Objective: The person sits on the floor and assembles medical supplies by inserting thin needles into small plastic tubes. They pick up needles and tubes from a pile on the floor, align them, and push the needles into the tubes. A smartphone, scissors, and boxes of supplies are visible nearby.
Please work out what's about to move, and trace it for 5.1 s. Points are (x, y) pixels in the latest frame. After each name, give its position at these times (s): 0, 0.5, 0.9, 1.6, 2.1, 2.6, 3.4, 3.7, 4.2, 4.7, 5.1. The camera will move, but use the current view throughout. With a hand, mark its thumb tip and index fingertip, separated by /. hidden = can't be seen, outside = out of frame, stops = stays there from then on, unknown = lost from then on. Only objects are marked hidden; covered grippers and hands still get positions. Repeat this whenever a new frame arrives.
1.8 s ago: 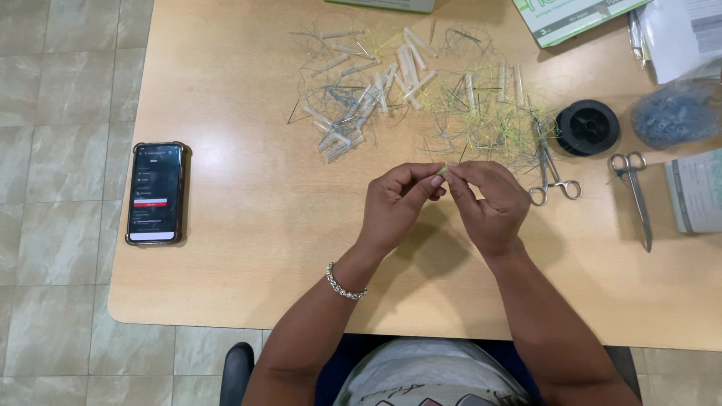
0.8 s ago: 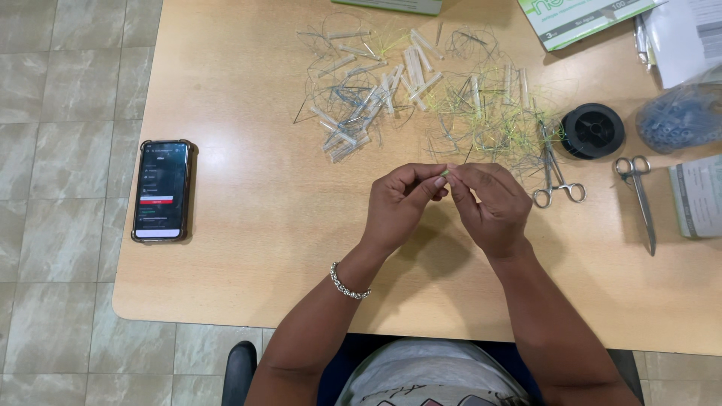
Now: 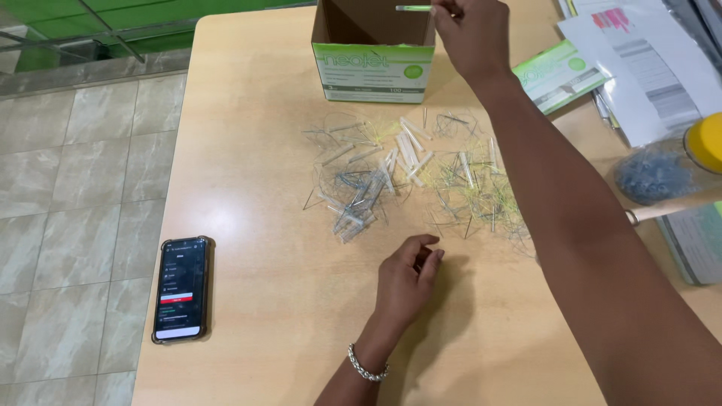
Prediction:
needle with yellow-green thread: hidden hidden (460, 179) (454, 225) (460, 215) (465, 269) (451, 259) (479, 263) (467, 271) (507, 271) (465, 275)
left hand: (439, 254)/(436, 242) (437, 251)/(435, 242) (439, 247)/(429, 223) (401, 232)/(402, 227) (371, 226)/(358, 209) (470, 284)/(468, 262) (399, 240)/(401, 237) (420, 246)/(421, 243) (463, 270)/(463, 269) (424, 246)/(423, 246) (472, 287)/(469, 261)
right hand: (436, 12)/(434, 17) (386, 140)/(381, 129) (460, 170)/(457, 159) (530, 222)/(518, 212) (568, 218)/(548, 199) (490, 259)/(469, 264) (540, 252)/(525, 268) (495, 279)/(492, 258) (472, 265)/(468, 261) (530, 235)/(529, 232) (465, 275)/(464, 270)

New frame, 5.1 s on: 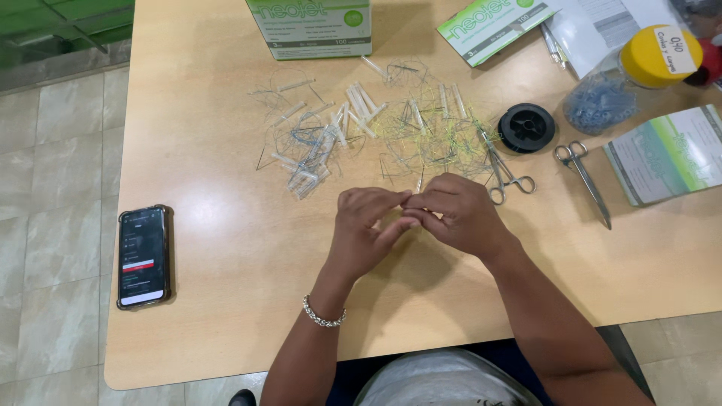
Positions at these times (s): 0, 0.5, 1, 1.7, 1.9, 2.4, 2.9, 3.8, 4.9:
needle with yellow-green thread: (406, 208) (442, 222) (529, 132) (396, 195) (407, 198) (403, 205) (401, 215) (400, 206) (367, 196)
left hand: (412, 218)/(408, 193) (393, 207)/(393, 208) (306, 186)/(312, 189) (399, 221)/(388, 189) (402, 213)/(402, 207) (423, 232)/(419, 209) (395, 204)/(396, 206) (402, 213)/(408, 208) (363, 192)/(357, 172)
right hand: (408, 209)/(405, 203) (446, 172)/(440, 173) (562, 122)/(559, 128) (446, 141)/(433, 150) (457, 135)/(446, 142) (458, 147)/(446, 152) (546, 100)/(534, 106) (404, 197)/(398, 199) (388, 211)/(389, 210)

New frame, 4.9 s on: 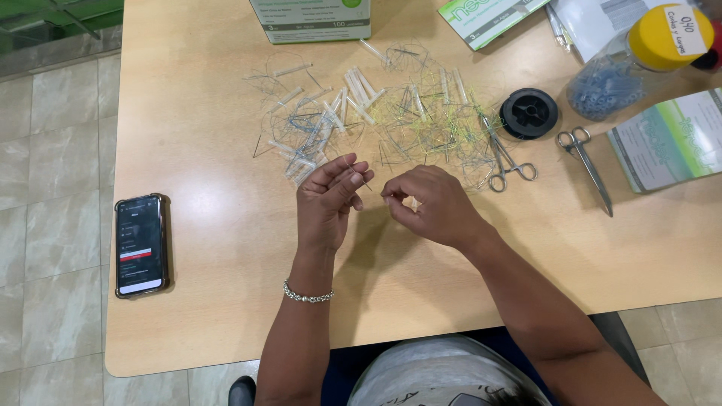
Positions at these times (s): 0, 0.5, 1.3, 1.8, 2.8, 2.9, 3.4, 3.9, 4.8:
needle with yellow-green thread: (364, 183) (370, 184) (401, 204) (390, 200) (354, 173) (353, 172) (390, 181) (347, 162) (314, 156)
left hand: (360, 178)/(354, 158) (364, 178)/(356, 158) (404, 217)/(406, 193) (392, 216)/(397, 189) (361, 182)/(351, 154) (360, 180)/(349, 154) (389, 195)/(390, 177) (337, 169)/(347, 155) (324, 163)/(314, 147)
right hand: (386, 197)/(386, 196) (393, 198)/(391, 197) (405, 178)/(402, 175) (401, 181)/(395, 177) (392, 196)/(387, 194) (392, 199)/(387, 198) (410, 188)/(403, 189) (442, 182)/(431, 189) (697, 115)/(678, 88)

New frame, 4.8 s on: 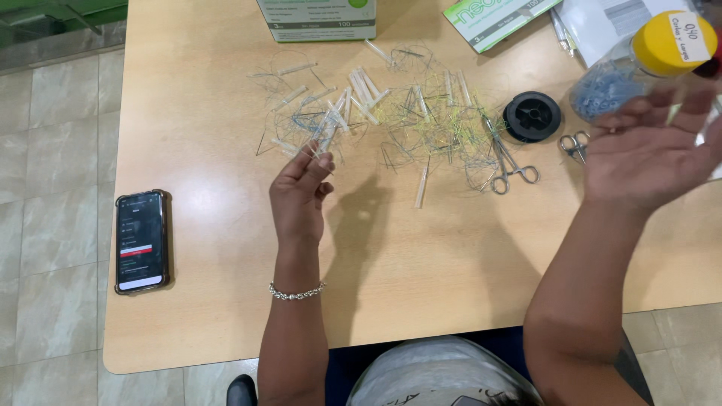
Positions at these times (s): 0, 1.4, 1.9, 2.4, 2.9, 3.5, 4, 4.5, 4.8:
needle with yellow-green thread: (319, 155) (406, 207) (382, 190) (357, 174) (386, 174) (391, 178) (379, 171) (388, 186) (398, 202)
left hand: (330, 162)/(319, 145) (405, 230)/(414, 203) (384, 203)/(387, 173) (363, 183)/(359, 154) (390, 190)/(390, 182) (389, 195)/(392, 172) (374, 186)/(379, 164) (392, 201)/(390, 173) (399, 217)/(405, 191)
right hand: (704, 121)/(685, 94) (414, 180)/(407, 177) (406, 185)/(396, 178) (397, 196)/(390, 191) (403, 193)/(399, 191) (416, 179)/(414, 180) (480, 140)/(476, 138) (426, 169)/(423, 161) (416, 177)/(405, 170)

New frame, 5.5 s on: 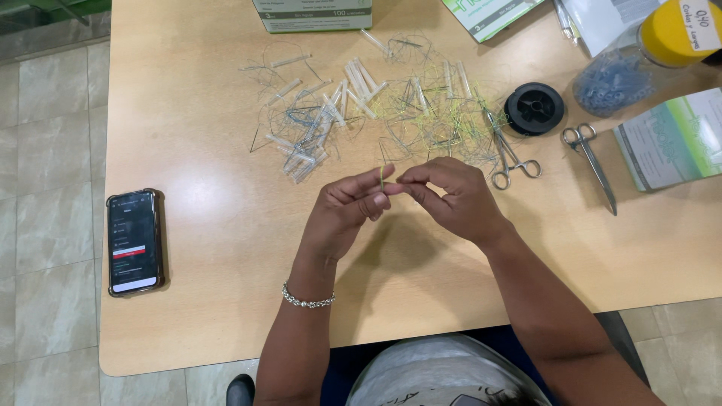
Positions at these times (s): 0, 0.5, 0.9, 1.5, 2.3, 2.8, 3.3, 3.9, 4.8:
needle with yellow-green thread: (381, 184) (350, 164) (381, 169) (400, 174) (403, 211) (404, 223) (396, 210) (394, 202) (390, 188)
left hand: (386, 200)/(389, 169) (358, 174)/(348, 145) (386, 184)/(383, 161) (396, 190)/(402, 172) (404, 227)/(412, 198) (401, 240)/(413, 214) (392, 229)/(401, 204) (395, 221)/(403, 190) (395, 208)/(397, 177)
right hand: (403, 184)/(401, 182) (394, 208)/(393, 208) (406, 209)/(403, 211) (436, 180)/(417, 177) (421, 198)/(405, 182) (437, 203)/(452, 206) (617, 104)/(617, 93) (407, 188)/(394, 176) (394, 188)/(391, 178)

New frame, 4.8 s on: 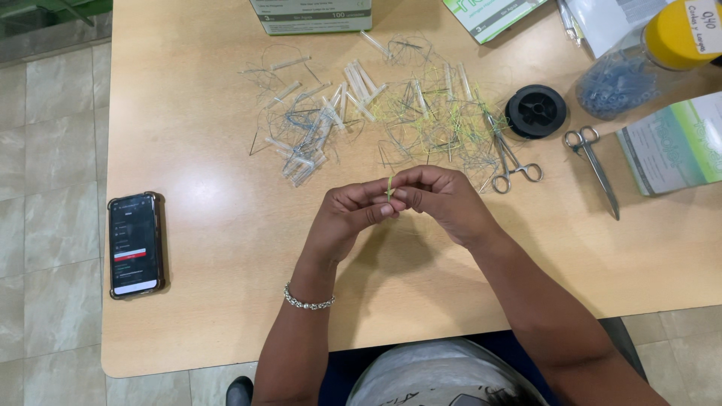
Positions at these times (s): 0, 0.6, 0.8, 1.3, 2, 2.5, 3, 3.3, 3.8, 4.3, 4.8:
needle with yellow-green thread: (389, 192) (375, 182) (370, 177) (388, 180) (386, 188) (395, 191) (405, 209) (400, 209) (396, 205) (356, 174) (382, 178)
left hand: (394, 211)/(396, 181) (382, 197)/(378, 164) (378, 192)/(371, 160) (388, 194)/(389, 176) (394, 202)/(391, 175) (398, 210)/(399, 181) (407, 227)/(413, 200) (402, 228)/(410, 200) (398, 224)/(405, 193) (367, 192)/(361, 160) (389, 195)/(384, 167)
right hand: (393, 192)/(390, 181) (391, 205)/(381, 185) (392, 207)/(383, 192) (406, 190)/(404, 187) (439, 167)/(438, 162) (419, 190)/(409, 177) (415, 182)/(410, 183) (416, 186)/(412, 189) (413, 181)/(409, 182) (398, 188)/(397, 187) (403, 192)/(404, 195)

